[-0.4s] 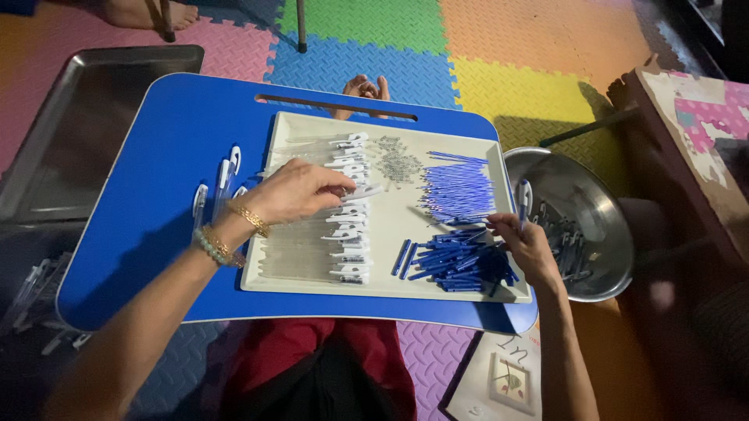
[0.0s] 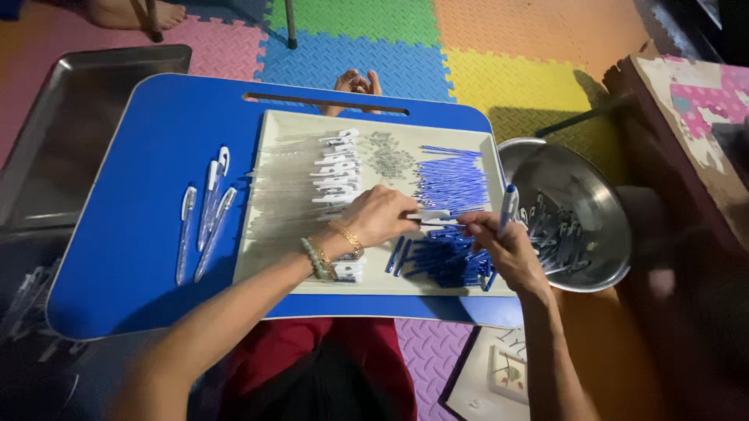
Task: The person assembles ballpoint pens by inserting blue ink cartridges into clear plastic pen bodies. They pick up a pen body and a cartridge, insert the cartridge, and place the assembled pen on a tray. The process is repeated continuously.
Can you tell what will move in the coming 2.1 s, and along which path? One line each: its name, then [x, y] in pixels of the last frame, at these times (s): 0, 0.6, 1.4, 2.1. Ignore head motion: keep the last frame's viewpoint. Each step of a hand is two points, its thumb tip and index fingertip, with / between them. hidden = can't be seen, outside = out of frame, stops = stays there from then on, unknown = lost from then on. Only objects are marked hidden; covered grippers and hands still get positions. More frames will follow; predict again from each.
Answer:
clear pen body with white cap: [412, 215] [362, 197] [381, 167] [322, 162]
assembled blue pen with white cap: [507, 216] [522, 206] [520, 236] [384, 369]
blue ink cartridge: [447, 222] [467, 214] stops
left hand: [415, 229]/[411, 222] [373, 210]/[367, 207] [379, 173]/[379, 173] [325, 167]/[337, 155]
right hand: [469, 226]/[460, 219] [500, 218]/[492, 215] [498, 238]/[489, 223] [380, 378]/[366, 375]

